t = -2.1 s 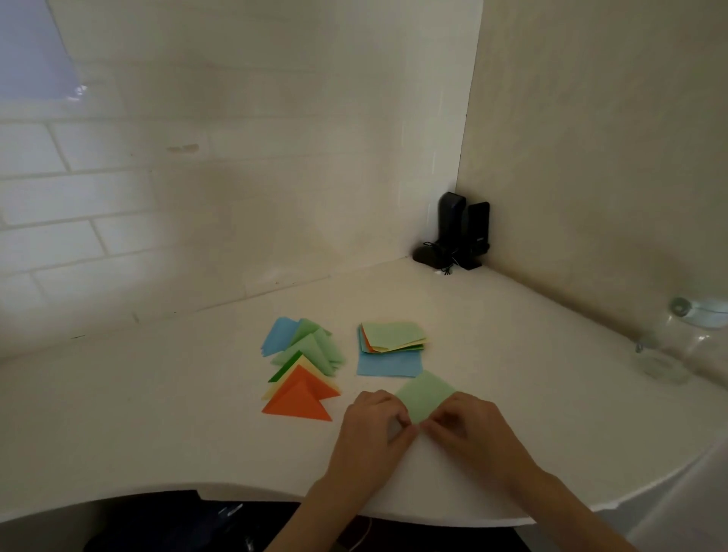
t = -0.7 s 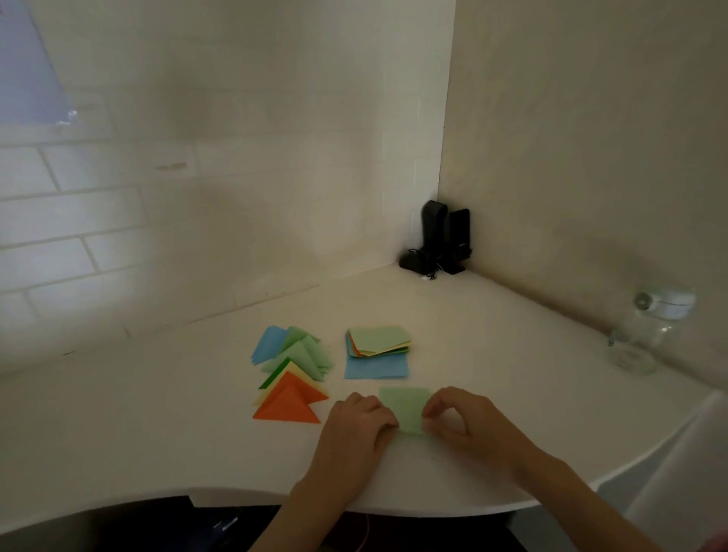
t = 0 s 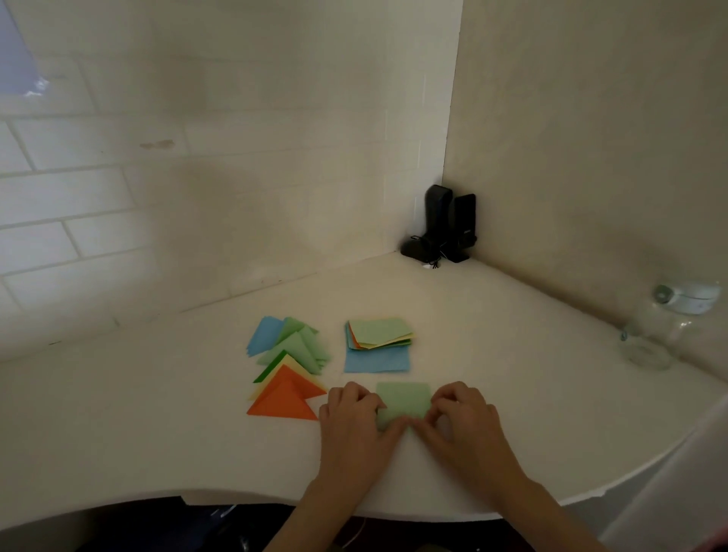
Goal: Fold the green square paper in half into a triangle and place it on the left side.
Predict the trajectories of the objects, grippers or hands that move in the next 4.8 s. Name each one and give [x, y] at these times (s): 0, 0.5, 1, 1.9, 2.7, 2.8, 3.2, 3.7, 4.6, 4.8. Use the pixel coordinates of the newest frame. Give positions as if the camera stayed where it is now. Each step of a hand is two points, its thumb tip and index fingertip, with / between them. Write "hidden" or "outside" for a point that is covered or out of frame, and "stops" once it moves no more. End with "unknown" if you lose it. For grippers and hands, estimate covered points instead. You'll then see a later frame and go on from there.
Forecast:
light green paper sheet: [404, 402] [404, 405] [419, 403] [397, 415] [398, 414] [398, 415] [398, 414] [395, 416] [298, 392] [300, 393]
left hand: [410, 415]/[384, 412] [386, 414]/[377, 405] [407, 426]/[409, 409] [376, 417]/[370, 415] [384, 404]/[365, 401] [376, 403]/[363, 398] [372, 398]/[377, 395] [373, 404]/[381, 393] [280, 397]/[275, 383] [279, 407]/[279, 385]
right hand: [413, 420]/[429, 429] [418, 426]/[420, 409] [444, 420]/[425, 403] [411, 420]/[415, 426] [407, 414]/[430, 403] [411, 418]/[428, 401] [428, 424]/[430, 412] [435, 418]/[433, 411] [371, 343]/[370, 352] [371, 338]/[368, 347]

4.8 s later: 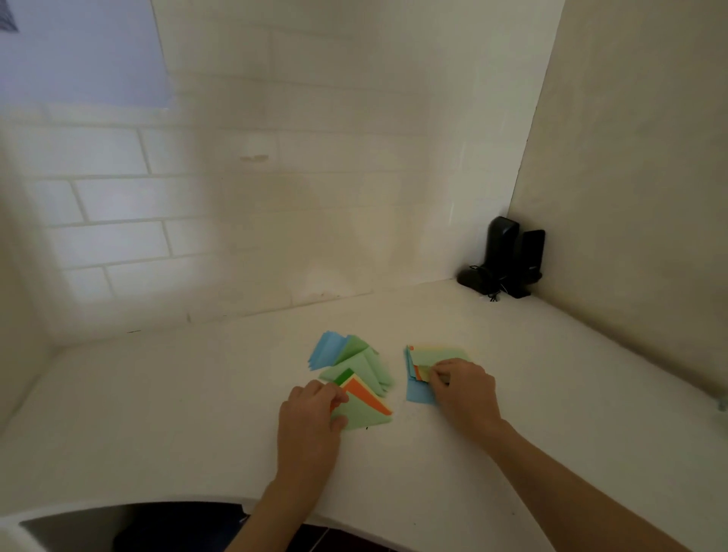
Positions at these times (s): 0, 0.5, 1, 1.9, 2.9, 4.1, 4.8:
light green paper sheet: [438, 357] [489, 421] [519, 445] [508, 447] [511, 456] [507, 461] [496, 465]
left hand: [340, 427]/[345, 405] [442, 435]/[448, 421] [518, 484]/[497, 465] [481, 459]/[491, 448] [503, 473]/[496, 472] [474, 445]/[481, 447] [488, 478]/[489, 461]
right hand: [435, 368]/[430, 377] [492, 431]/[493, 428] [515, 476]/[512, 476] [516, 479]/[515, 455] [525, 504]/[527, 498] [522, 481]/[513, 439] [501, 484]/[492, 472]

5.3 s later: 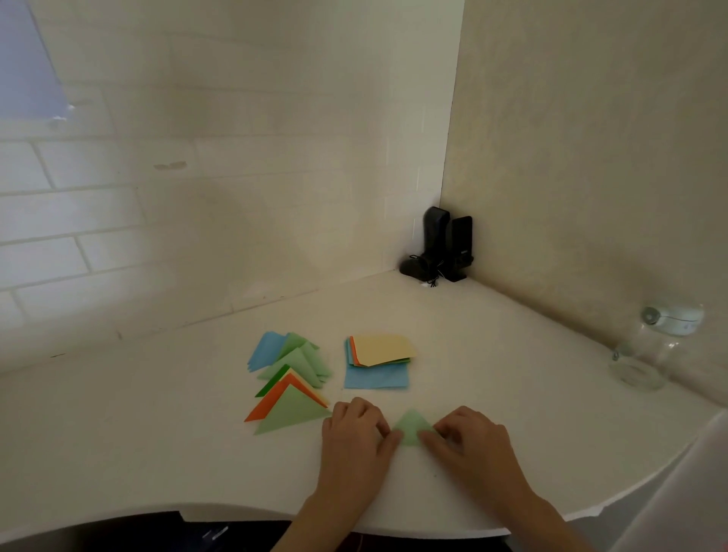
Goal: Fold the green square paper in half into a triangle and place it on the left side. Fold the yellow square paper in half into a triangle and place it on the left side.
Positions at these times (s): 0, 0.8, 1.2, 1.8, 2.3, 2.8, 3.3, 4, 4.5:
light green paper sheet: [412, 429] [409, 432] [412, 430] [326, 411] [305, 423] [314, 424] [293, 425] stops
yellow paper sheet: [382, 349] [382, 349] [382, 349] [382, 349] [377, 345] [376, 345] [397, 371] [448, 416] [446, 414]
orange paper sheet: hidden hidden hidden hidden hidden hidden [393, 390] [403, 376] [403, 376]
left hand: [400, 431]/[386, 435] [389, 424]/[382, 422] [409, 426]/[396, 397] [314, 403]/[314, 401] [287, 424]/[282, 413] [294, 420]/[296, 414] [348, 428]/[355, 422] [438, 442]/[432, 438] [449, 446]/[437, 444]
right hand: [424, 433]/[440, 447] [430, 437]/[441, 425] [432, 437]/[439, 432] [394, 382]/[395, 368] [371, 360]/[370, 369] [363, 358]/[365, 361] [397, 392]/[404, 383] [447, 450]/[448, 453] [445, 446]/[451, 448]

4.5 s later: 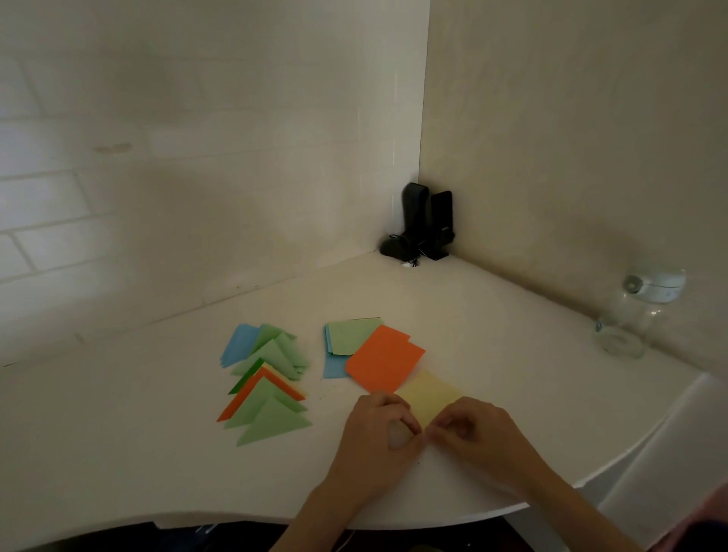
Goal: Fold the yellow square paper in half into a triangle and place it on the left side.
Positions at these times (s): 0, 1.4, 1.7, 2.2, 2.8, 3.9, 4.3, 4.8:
yellow paper sheet: [428, 398] [425, 404] [422, 417] [424, 416] [419, 412] [418, 431] [381, 431] [380, 418]
left hand: [431, 432]/[420, 431] [400, 432]/[417, 420] [404, 459]/[418, 426] [419, 444]/[419, 445] [421, 429]/[392, 422] [406, 455]/[403, 456] [352, 450]/[349, 450] [371, 421]/[344, 440]
right hand: [428, 431]/[434, 433] [416, 452]/[426, 441] [424, 443]/[433, 450] [439, 456]/[438, 455] [425, 440]/[446, 450] [436, 462]/[417, 432] [408, 443]/[404, 438] [384, 420]/[416, 429]

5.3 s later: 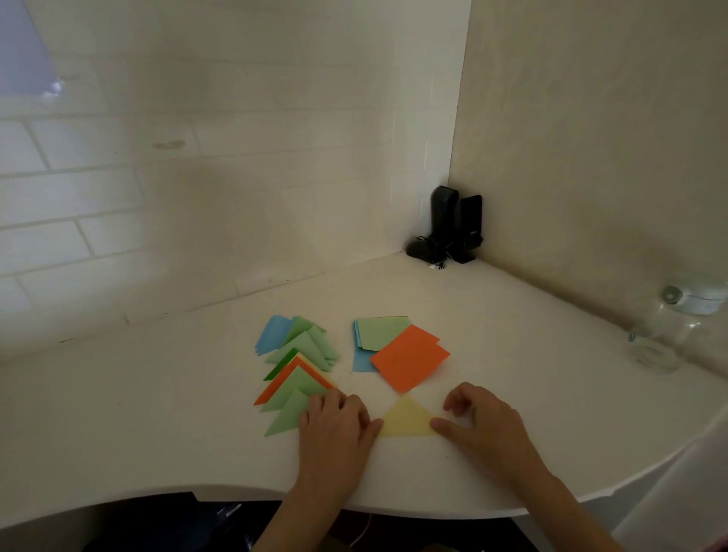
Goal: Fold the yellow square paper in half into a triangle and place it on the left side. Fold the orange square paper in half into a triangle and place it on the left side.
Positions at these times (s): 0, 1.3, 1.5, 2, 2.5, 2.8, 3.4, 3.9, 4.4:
yellow paper sheet: [406, 419] [333, 420] [315, 420] [328, 419] [301, 418] stops
orange paper sheet: [409, 359] [412, 358] [409, 357] [416, 353] [455, 401] [451, 398] [447, 402] [437, 402] [429, 407]
left hand: [382, 417]/[366, 420] [317, 417]/[319, 397] [301, 425]/[300, 403] [317, 416]/[327, 398] [435, 432]/[438, 417] [450, 428]/[437, 422] [431, 419]/[435, 409] [416, 439]/[435, 415] [420, 426]/[422, 425]
right hand: [431, 421]/[448, 413] [402, 397]/[407, 363] [393, 388]/[400, 362] [421, 378]/[420, 381] [442, 439]/[440, 432] [450, 429]/[451, 429] [448, 430]/[450, 409] [438, 422]/[442, 423] [447, 438]/[447, 433]

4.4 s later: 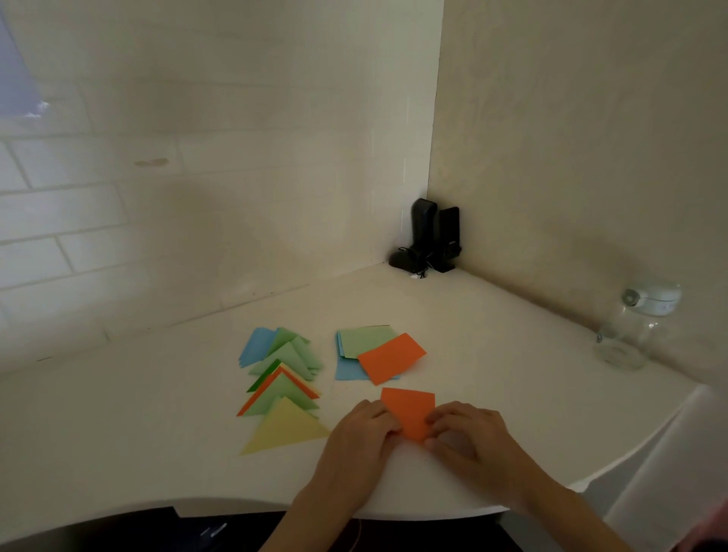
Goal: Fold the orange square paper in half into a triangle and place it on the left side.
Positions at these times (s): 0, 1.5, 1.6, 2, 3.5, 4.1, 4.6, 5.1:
orange paper sheet: [409, 412] [417, 424] [414, 427] [407, 426] [407, 429] [373, 405] [364, 397] [354, 397]
orange paper sheet: [391, 359] [391, 359] [391, 359] [391, 359] [391, 359] [388, 357] [396, 354] [473, 399]
left hand: [400, 430]/[402, 430] [426, 450]/[403, 438] [436, 462]/[401, 441] [384, 440]/[387, 439] [366, 420]/[373, 418] [383, 416]/[385, 411] [368, 408]/[371, 404] [439, 425]/[444, 411]
right hand: [426, 441]/[427, 437] [441, 429]/[427, 417] [440, 442]/[423, 426] [418, 437]/[414, 427] [432, 443]/[442, 433] [428, 384]/[418, 355] [425, 370]/[422, 347] [478, 417]/[474, 397]

